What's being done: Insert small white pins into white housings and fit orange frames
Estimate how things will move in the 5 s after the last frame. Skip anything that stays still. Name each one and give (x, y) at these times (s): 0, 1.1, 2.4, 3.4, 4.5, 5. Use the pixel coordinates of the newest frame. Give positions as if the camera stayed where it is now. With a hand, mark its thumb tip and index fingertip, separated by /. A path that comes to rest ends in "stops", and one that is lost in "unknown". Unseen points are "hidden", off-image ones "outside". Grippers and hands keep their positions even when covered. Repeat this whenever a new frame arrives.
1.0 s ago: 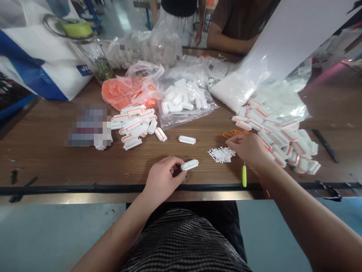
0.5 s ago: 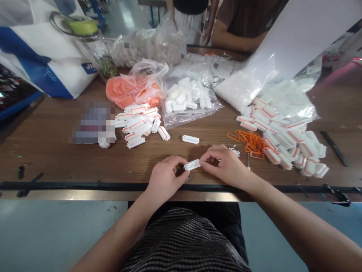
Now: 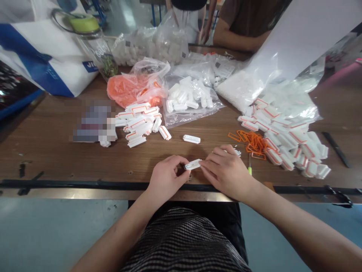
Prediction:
green-handled metal pick tool: (249, 169) (249, 169) (249, 169) (226, 162) (223, 169) (223, 170)
right hand: (202, 164)/(201, 166) (197, 167)/(194, 168) (253, 163)/(242, 160) (211, 147)/(208, 165) (209, 153)/(202, 171) (210, 155)/(202, 172)

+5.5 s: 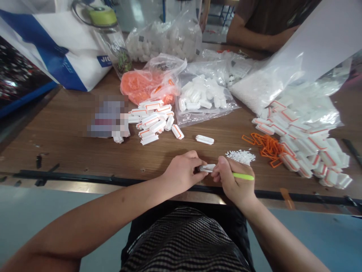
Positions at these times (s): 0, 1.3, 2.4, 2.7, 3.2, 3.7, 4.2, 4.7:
green-handled metal pick tool: (235, 175) (237, 179) (247, 176) (243, 176) (241, 172) (241, 175) (241, 174) (246, 175)
right hand: (220, 158)/(215, 176) (224, 162)/(217, 179) (232, 158)/(220, 174) (230, 158)/(219, 174) (227, 155)/(219, 173) (228, 157)/(219, 174) (227, 157)/(219, 175) (233, 157)/(220, 173)

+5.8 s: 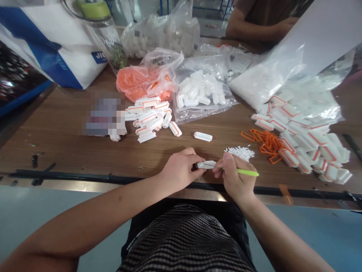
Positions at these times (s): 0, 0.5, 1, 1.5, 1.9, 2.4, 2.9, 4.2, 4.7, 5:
right hand: (225, 155)/(216, 171) (228, 153)/(218, 170) (226, 153)/(217, 170) (226, 155)/(217, 171) (228, 153)/(217, 171) stops

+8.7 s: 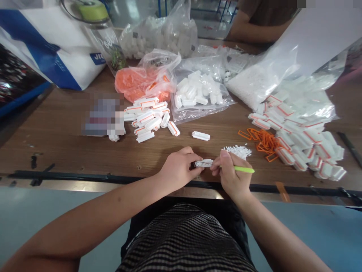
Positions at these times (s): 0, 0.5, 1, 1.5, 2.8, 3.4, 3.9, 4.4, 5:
green-handled metal pick tool: (236, 168) (235, 167) (246, 168) (245, 170) (241, 167) (242, 168) (244, 170) (242, 170) (247, 168)
right hand: (224, 152)/(214, 168) (222, 151)/(213, 169) (233, 150)/(223, 166) (230, 151)/(221, 168) (230, 149)/(220, 167) (229, 151)/(221, 169) (231, 151)/(221, 168) (229, 152)/(221, 169) (236, 149)/(225, 168)

